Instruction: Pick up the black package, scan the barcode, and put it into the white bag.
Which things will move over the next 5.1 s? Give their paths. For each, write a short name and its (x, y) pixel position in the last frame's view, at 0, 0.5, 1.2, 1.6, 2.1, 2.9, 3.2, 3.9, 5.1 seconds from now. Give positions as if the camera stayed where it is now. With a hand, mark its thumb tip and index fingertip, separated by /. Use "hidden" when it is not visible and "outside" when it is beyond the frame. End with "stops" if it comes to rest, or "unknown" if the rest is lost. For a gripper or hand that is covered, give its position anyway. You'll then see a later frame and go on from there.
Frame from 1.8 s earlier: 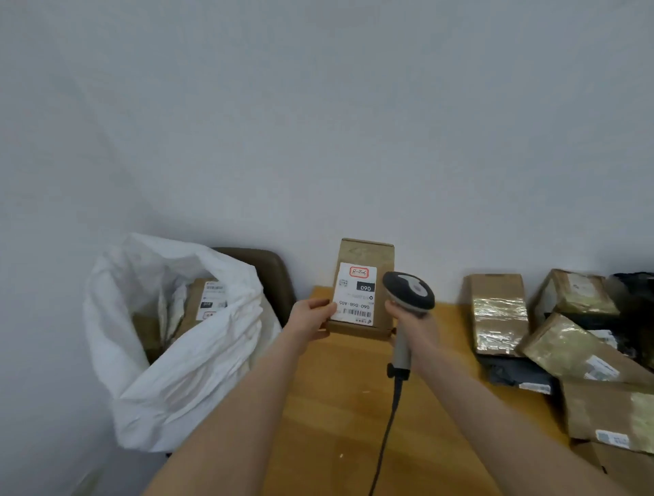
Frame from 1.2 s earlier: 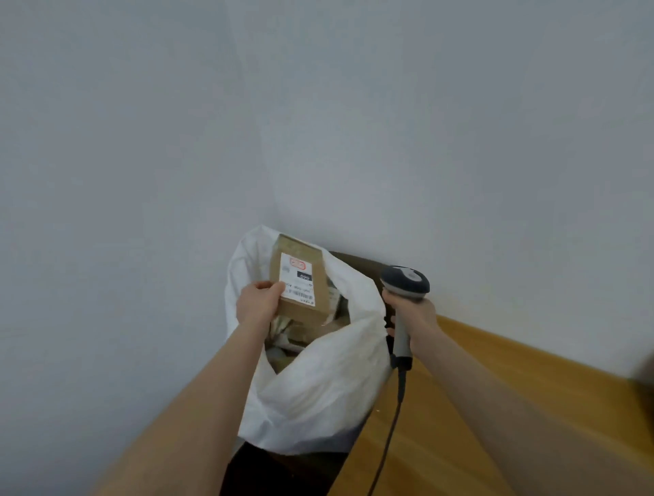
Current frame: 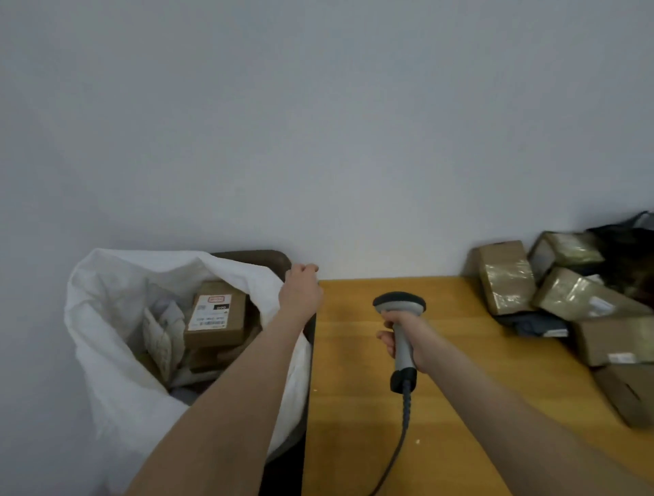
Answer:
corded barcode scanner: (402, 325) outside outside outside outside (591, 289) (554, 321) (543, 291) (586, 278)
black plastic package: (616, 233) (616, 233) (616, 233) (617, 235) (593, 222) (482, 306) (459, 359) (440, 330) (453, 278)
left hand: (312, 283)/(314, 265) (541, 335)/(530, 312) outside outside outside/(645, 198) (511, 310)/(515, 310) (487, 341)/(460, 324) (462, 297)/(457, 298) (499, 259)/(491, 258)
right hand: (380, 318)/(384, 327) (626, 372)/(635, 384) outside outside outside (567, 275)/(568, 285) (532, 311)/(533, 320) (524, 289)/(527, 292) (563, 275)/(572, 278)

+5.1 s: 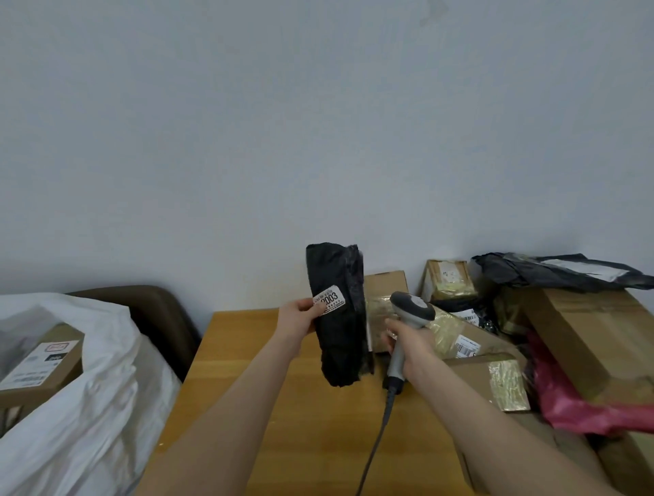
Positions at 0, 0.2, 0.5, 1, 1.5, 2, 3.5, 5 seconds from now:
corded barcode scanner: (406, 329) (394, 331) (394, 318) (380, 300) (368, 290) (361, 354) (344, 373) (82, 325)
black plastic package: (337, 312) (329, 322) (322, 333) (312, 337) (331, 337) (316, 324) (305, 334) outside
left hand: (324, 307)/(323, 304) (322, 309)/(318, 306) (319, 316)/(328, 315) (293, 302)/(293, 296) (324, 331)/(324, 326) (300, 330)/(302, 328) (288, 344)/(289, 343) outside
right hand: (386, 325)/(391, 329) (374, 326)/(375, 332) (372, 316)/(378, 320) (360, 304)/(366, 303) (346, 288)/(349, 289) (336, 347)/(340, 356) (320, 377)/(322, 381) (59, 324)/(69, 328)

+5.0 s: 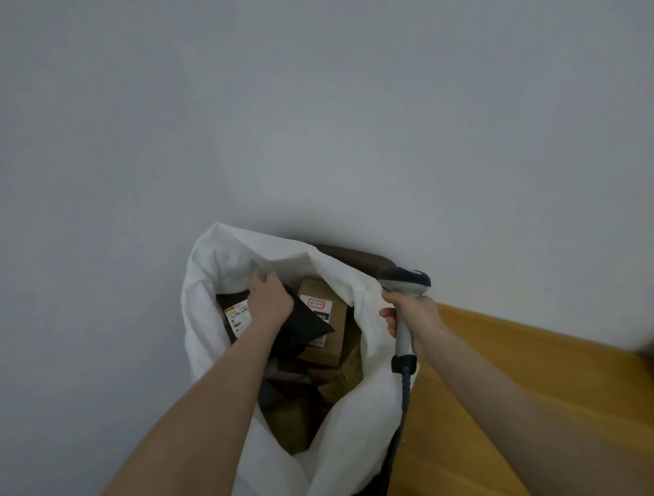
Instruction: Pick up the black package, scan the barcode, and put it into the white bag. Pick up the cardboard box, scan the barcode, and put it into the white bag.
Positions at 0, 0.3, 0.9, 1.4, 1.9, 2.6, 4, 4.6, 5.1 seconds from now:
corded barcode scanner: (404, 303) (505, 340) outside outside outside outside outside outside outside
black plastic package: (286, 322) (280, 383) stops
taped cardboard box with white label and end flap: outside outside outside outside outside outside (600, 429) (596, 426) (592, 419)
left hand: (284, 295)/(272, 277) (408, 281)/(408, 259) outside outside outside outside outside/(616, 462) outside/(617, 470) outside/(615, 468)
right hand: (381, 295)/(385, 300) (478, 324)/(479, 333) outside outside outside outside outside outside outside

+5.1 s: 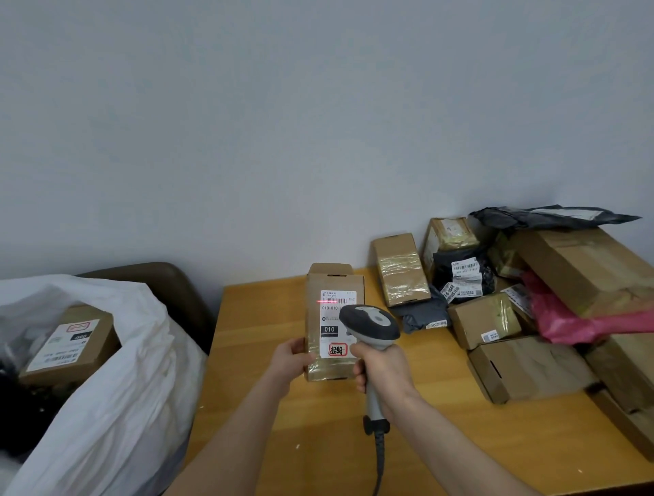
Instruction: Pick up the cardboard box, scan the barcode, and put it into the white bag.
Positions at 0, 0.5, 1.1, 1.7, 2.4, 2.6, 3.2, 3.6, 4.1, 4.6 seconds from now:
corded barcode scanner: (372, 349) (376, 349) (327, 320) (121, 327) (129, 310) (161, 318) (410, 390) (483, 340) (438, 265) (432, 268)
taped cardboard box with white label and end flap: (334, 322) (334, 321) (290, 299) (47, 337) (19, 350) stops
left hand: (316, 360)/(311, 344) (317, 364)/(310, 344) (272, 342)/(262, 328) outside (37, 325)/(46, 324) (98, 303)/(104, 290) (337, 340)/(337, 318) (403, 316)/(403, 303) (386, 269)/(373, 263) (392, 274)/(391, 271)
right hand: (351, 350)/(347, 357) (353, 350)/(352, 358) (304, 326)/(303, 330) (94, 335)/(98, 339) (108, 313)/(113, 315) (145, 316)/(142, 321) (385, 384)/(388, 390) (462, 331)/(463, 341) (421, 263)/(425, 269) (417, 269)/(422, 272)

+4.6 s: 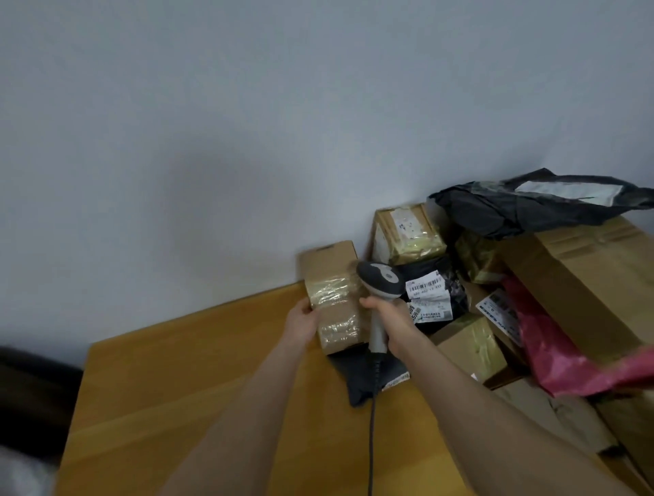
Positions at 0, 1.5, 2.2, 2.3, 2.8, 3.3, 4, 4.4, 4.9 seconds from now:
corded barcode scanner: (380, 297) outside outside outside outside outside outside outside outside
cardboard box with yellowish taped label: (336, 297) (287, 408) (200, 397) (200, 394) (195, 384) (156, 386) outside outside outside
left hand: (325, 309)/(323, 302) outside/(217, 470) outside outside outside/(102, 487) outside outside outside outside
right hand: (358, 304)/(368, 301) outside outside outside outside outside outside outside outside

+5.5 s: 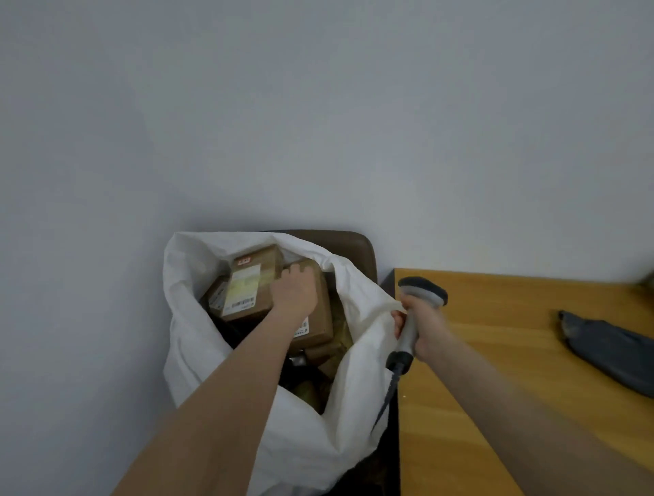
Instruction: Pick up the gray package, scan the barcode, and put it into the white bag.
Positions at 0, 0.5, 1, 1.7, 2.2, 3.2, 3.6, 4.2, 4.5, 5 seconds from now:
corded barcode scanner: (417, 311) (592, 442) outside outside outside outside outside outside outside outside
gray plastic package: (613, 351) (613, 351) (613, 351) (608, 356) (652, 350) outside (644, 316) (636, 319) (633, 317) (624, 316)
left hand: (309, 283)/(307, 275) (480, 340)/(478, 325) outside outside outside outside outside outside outside outside
right hand: (395, 297)/(392, 308) (559, 421)/(556, 434) outside outside outside outside outside outside outside outside

